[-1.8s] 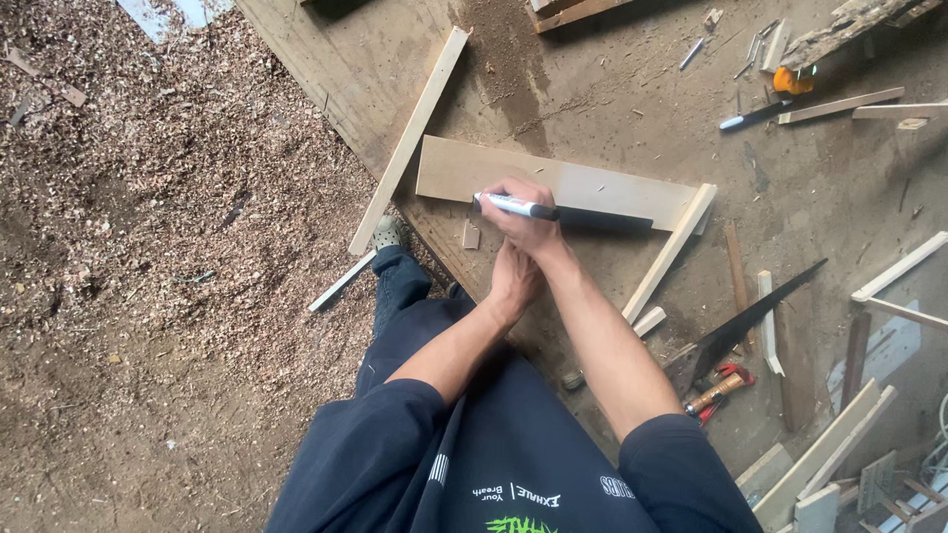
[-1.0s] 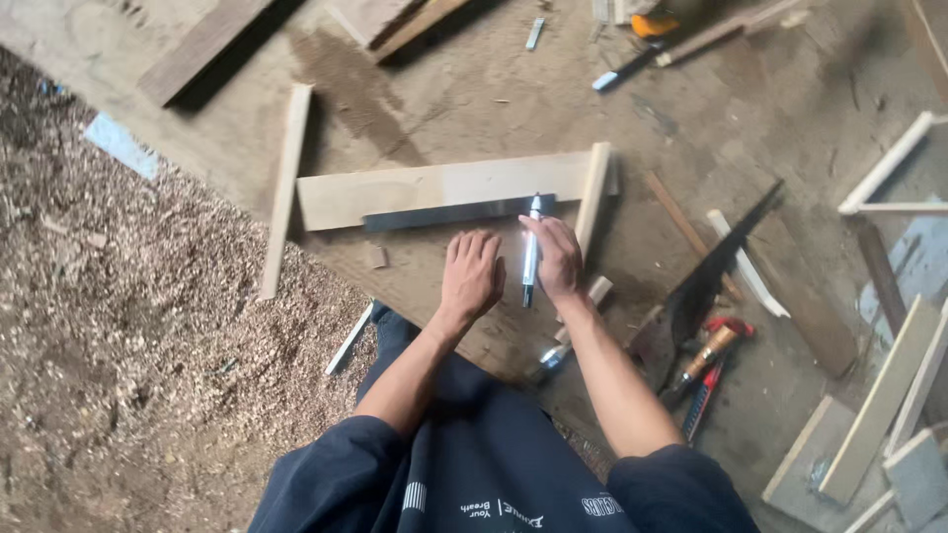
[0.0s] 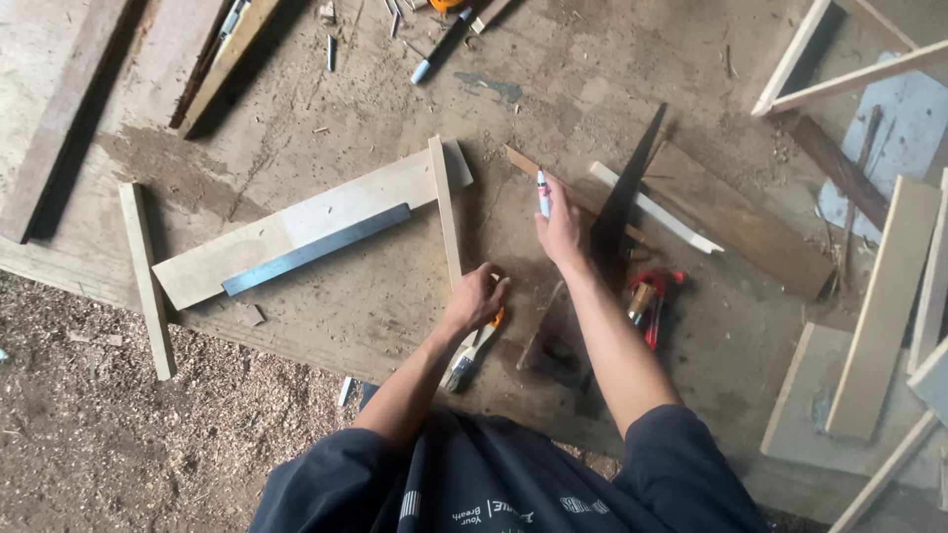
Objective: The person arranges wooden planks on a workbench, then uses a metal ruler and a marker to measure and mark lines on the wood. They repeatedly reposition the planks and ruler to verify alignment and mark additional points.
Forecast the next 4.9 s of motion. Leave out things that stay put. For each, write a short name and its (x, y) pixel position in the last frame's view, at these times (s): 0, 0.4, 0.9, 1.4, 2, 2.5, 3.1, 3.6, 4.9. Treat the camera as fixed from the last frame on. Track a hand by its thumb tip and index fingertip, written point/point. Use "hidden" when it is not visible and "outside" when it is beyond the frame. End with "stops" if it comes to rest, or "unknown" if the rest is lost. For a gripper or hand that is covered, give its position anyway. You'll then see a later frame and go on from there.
metal ruler: (317, 249) (317, 249) (321, 250) (405, 247) (521, 215) (520, 201) (524, 192) stops
wide pale wooden plank: (314, 221) (314, 221) (314, 221) (314, 221) (314, 221) (314, 221) (314, 221) (314, 221) (333, 187)
narrow pale wooden strip: (147, 281) (147, 281) (147, 281) (147, 281) (147, 281) (147, 281) (147, 281) (162, 266) (199, 294)
narrow pale wooden strip: (447, 225) (447, 225) (447, 225) (447, 225) (447, 225) (447, 225) (451, 216) (383, 241) (403, 216)
left hand: (506, 280)/(499, 274) (383, 248)/(390, 254) (340, 244)/(350, 251) (429, 266)/(436, 266) (483, 299)/(469, 302) (453, 294)/(439, 295) (331, 277)/(323, 274) (203, 280)/(186, 273) (256, 303)/(229, 283)
right hand: (536, 215)/(548, 177) (518, 232)/(528, 208) (453, 270)/(453, 247) (460, 282)/(462, 279) (531, 254)/(536, 246) (522, 257)/(526, 244) (456, 233)/(467, 208) (399, 267)/(406, 242) (309, 219)/(270, 172)

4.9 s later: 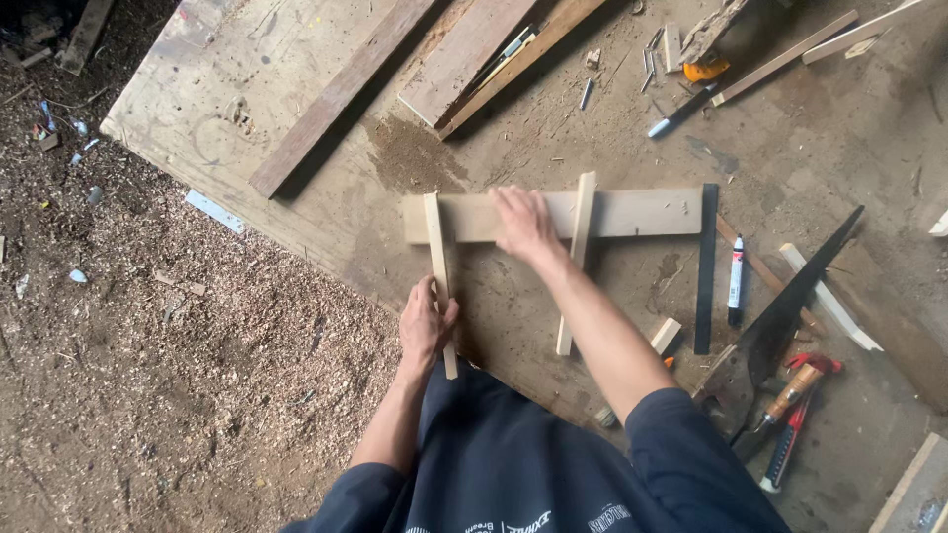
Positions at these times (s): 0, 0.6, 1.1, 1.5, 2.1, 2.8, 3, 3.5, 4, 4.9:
wide pale wooden plank: (552, 215) (567, 196) (563, 200) (563, 200) (565, 208) (570, 213) stops
narrow pale wooden strip: (440, 284) (467, 254) (464, 261) (458, 262) (467, 269) (471, 290) (475, 298) (482, 289) stops
small wooden offcut: hidden hidden hidden (418, 255) (437, 266) stops
left hand: (451, 302)/(430, 277) (475, 275)/(453, 253) (454, 308)/(439, 291) (427, 260)/(407, 245) (470, 270)/(457, 258) (475, 292)/(459, 270) (476, 299)/(461, 277) (484, 290)/(468, 265) (482, 288)/(465, 262) (505, 281)/(510, 272)
right hand: (501, 235)/(491, 186) (508, 221)/(513, 180) (461, 280)/(484, 243) (452, 280)/(470, 241) (528, 222)/(506, 180) (521, 240)/(509, 193) (519, 260)/(521, 218) (510, 298)/(509, 262) (513, 309)/(510, 274) (516, 307)/(517, 275)

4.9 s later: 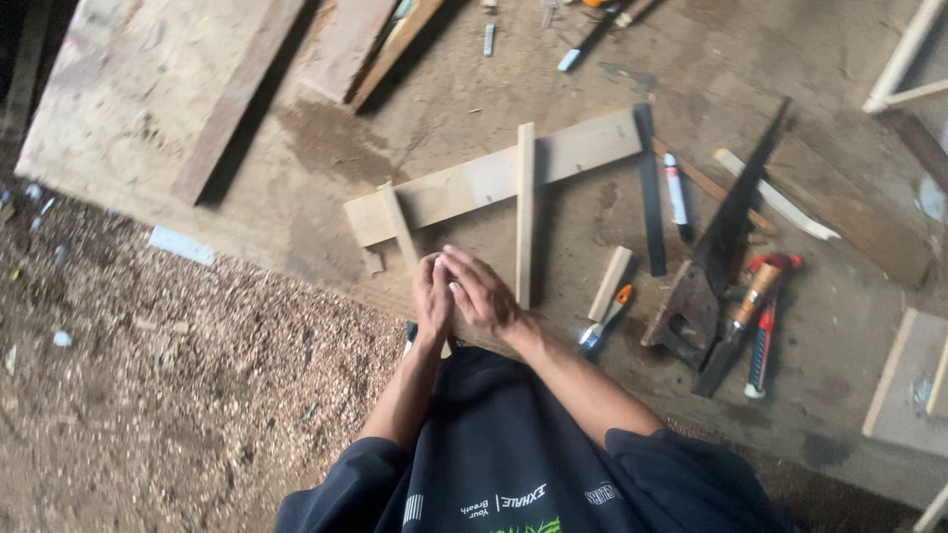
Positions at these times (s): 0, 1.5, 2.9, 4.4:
narrow pale wooden strip: (416, 269) (421, 270) (421, 270) (517, 260)
narrow pale wooden strip: (526, 216) (526, 216) (525, 215) (564, 251)
left hand: (439, 261)/(446, 251) (578, 282)/(569, 257) (504, 267)/(491, 270) (512, 264)/(509, 261)
right hand: (451, 284)/(446, 252) (605, 269)/(605, 243) (524, 265)/(526, 238) (544, 282)/(583, 251)

